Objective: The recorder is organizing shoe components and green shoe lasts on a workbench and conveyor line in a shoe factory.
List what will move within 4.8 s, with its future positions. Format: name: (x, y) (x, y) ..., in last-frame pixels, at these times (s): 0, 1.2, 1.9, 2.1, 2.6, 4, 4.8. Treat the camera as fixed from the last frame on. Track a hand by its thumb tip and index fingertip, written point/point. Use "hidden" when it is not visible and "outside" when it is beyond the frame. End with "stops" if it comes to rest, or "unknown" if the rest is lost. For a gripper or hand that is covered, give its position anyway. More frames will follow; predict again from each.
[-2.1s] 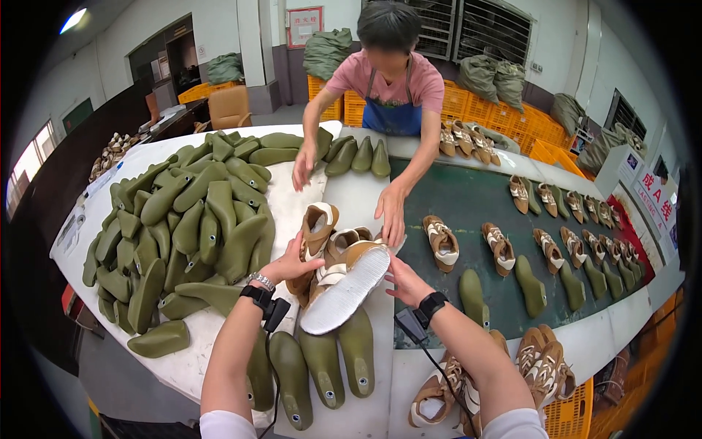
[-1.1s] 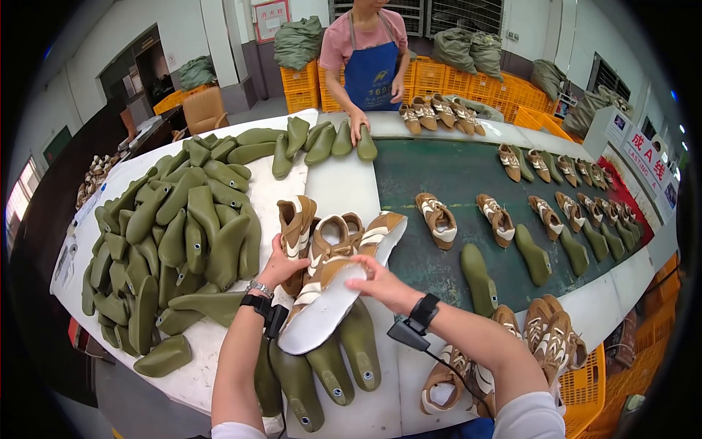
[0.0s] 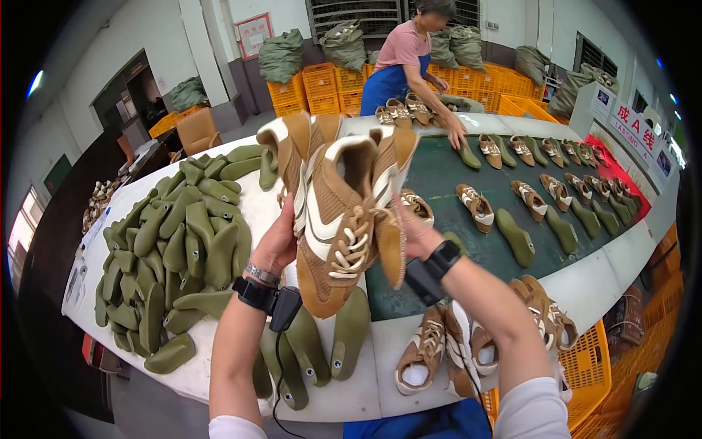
bunch of brown and white shoe uppers: (338, 209) (462, 350) (451, 359) stops
brown and white shoe upper: (362, 231) (362, 231) (362, 231) (368, 240) (481, 309) (507, 340) (598, 338)
green shoe last: (350, 335) (350, 335) (350, 335) (350, 335) (350, 335) (350, 335) (360, 310)
left hand: (287, 193)/(319, 194) (429, 351)/(467, 338) (356, 236)/(346, 207) (347, 248)/(339, 242) (443, 304)/(441, 282) (468, 361)/(471, 339) (360, 328)/(352, 300)
right hand: (391, 188)/(356, 204) (535, 329)/(530, 313) (513, 393)/(521, 357) (528, 379)/(533, 349) (558, 323)/(570, 286) (506, 387)/(501, 389) (605, 346)/(605, 346)

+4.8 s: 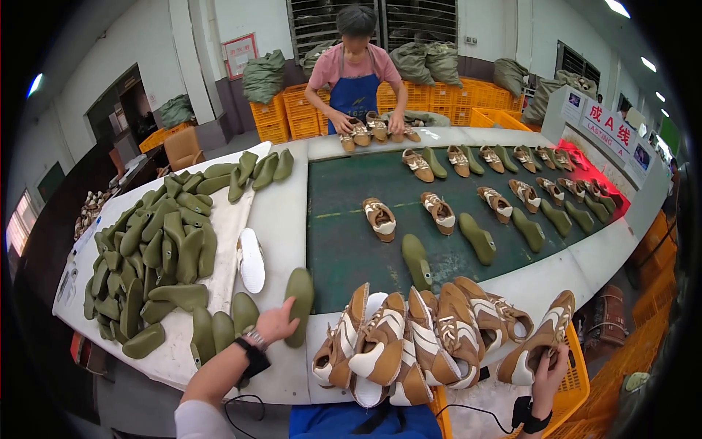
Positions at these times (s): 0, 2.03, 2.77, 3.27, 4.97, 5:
brown and white shoe upper: (540, 340) (316, 227) stops
brown and white shoe upper: (250, 260) (250, 260) (256, 269) (296, 360) (407, 327) (417, 326)
green shoe last: (297, 306) (344, 260) stops
left hand: (296, 321)/(290, 297) (320, 255)/(316, 244) (258, 275)/(246, 272) (294, 354)/(294, 355) (285, 364)/(271, 337) (276, 356)/(263, 331)
right hand: (550, 350)/(551, 349) (546, 392)/(545, 393) (539, 379)/(541, 377) (415, 386)/(418, 356) (443, 353)/(457, 323) (456, 351)/(472, 321)

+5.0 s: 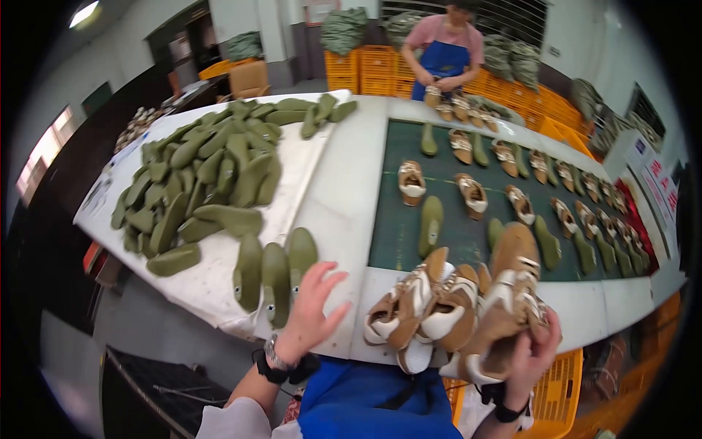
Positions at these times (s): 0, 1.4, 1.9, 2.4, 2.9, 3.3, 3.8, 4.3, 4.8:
brown and white shoe upper: (505, 302) (531, 309) (543, 307) (540, 312) (532, 311) (531, 313) (505, 314) (441, 283) (315, 251)
green shoe last: (248, 273) (244, 270) (300, 254) stops
green shoe last: (229, 219) (229, 219) (229, 219) (228, 226) (277, 243) stops
left hand: (345, 307)/(342, 276) (249, 288)/(235, 269) (300, 265)/(302, 250) (230, 213)/(221, 226) (288, 250)/(267, 232) (292, 262)/(276, 245) (317, 305)/(304, 280) (409, 367)/(430, 341) (331, 321)/(315, 298)
right hand: (526, 335)/(549, 309) (547, 329)/(565, 312) (554, 338)/(575, 314) (552, 342)/(566, 322) (544, 341)/(555, 324) (543, 342)/(554, 322) (512, 360)/(527, 338) (453, 327)/(466, 300) (555, 328)/(571, 316)

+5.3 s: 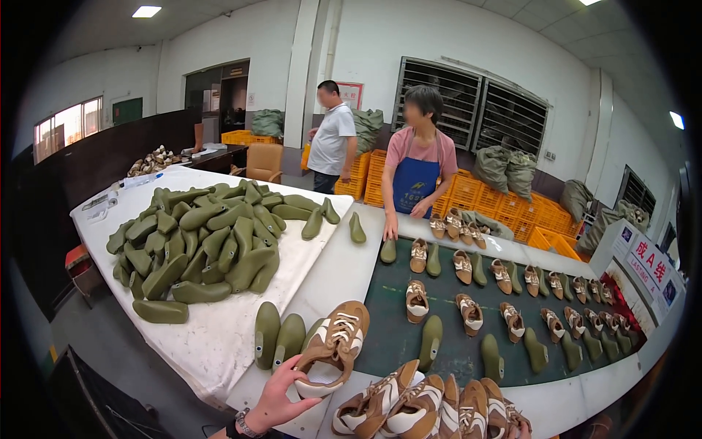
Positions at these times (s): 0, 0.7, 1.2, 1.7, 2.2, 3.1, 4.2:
brown and white shoe upper: (332, 348) (341, 352) (335, 354) (334, 354) (333, 353) (341, 359) (346, 357)
right hand: (516, 426)/(519, 422) (505, 415)/(511, 412) (506, 414)/(511, 411) (507, 412)/(511, 410) (510, 417)/(515, 414) (527, 414)/(530, 408) (495, 430)/(508, 418)

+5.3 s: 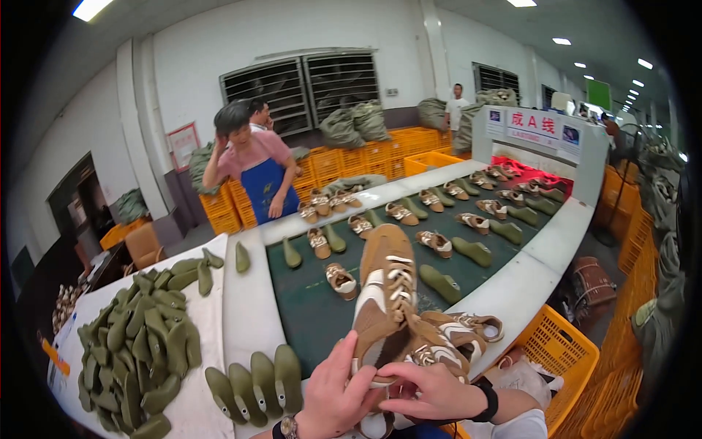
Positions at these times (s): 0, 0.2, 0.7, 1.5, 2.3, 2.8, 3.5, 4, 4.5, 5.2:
brown and white shoe upper: (384, 302) (386, 301) (470, 288) (487, 294) (460, 288) (371, 280) (299, 296) stops
green shoe last: (265, 383) (265, 383) (265, 383) (311, 320) (333, 311) stops
left hand: (380, 385)/(372, 370) (381, 378)/(377, 364) (278, 412)/(259, 389) (315, 331)/(307, 315) (328, 306)/(325, 288) (360, 346)/(355, 330) (308, 311)/(300, 308) (307, 322)/(301, 307) (264, 429)/(245, 414) (256, 392)/(237, 390)
right hand: (384, 407)/(379, 373) (392, 386)/(393, 363) (480, 352)/(488, 338) (489, 355)/(498, 344) (470, 352)/(476, 336) (400, 349)/(399, 325) (557, 398)/(561, 401) (526, 402)/(530, 398) (471, 419)/(472, 419) unknown

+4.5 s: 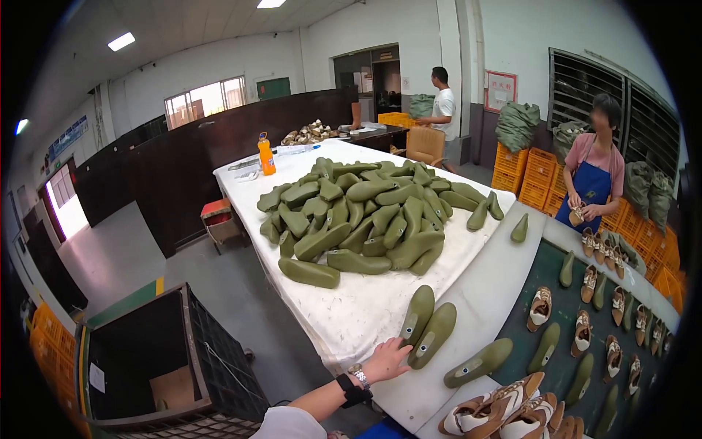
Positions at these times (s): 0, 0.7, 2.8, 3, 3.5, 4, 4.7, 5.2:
green shoe last: (309, 272) (309, 272) (309, 272) (315, 267) (311, 277) (304, 276) (377, 317) (456, 349)
left hand: (406, 367)/(411, 345) (438, 340)/(424, 322) (346, 291)/(347, 283) (336, 289)/(332, 273) (335, 295)/(322, 281) (330, 292)/(312, 273) (378, 320)/(374, 309) (336, 264)/(315, 246)

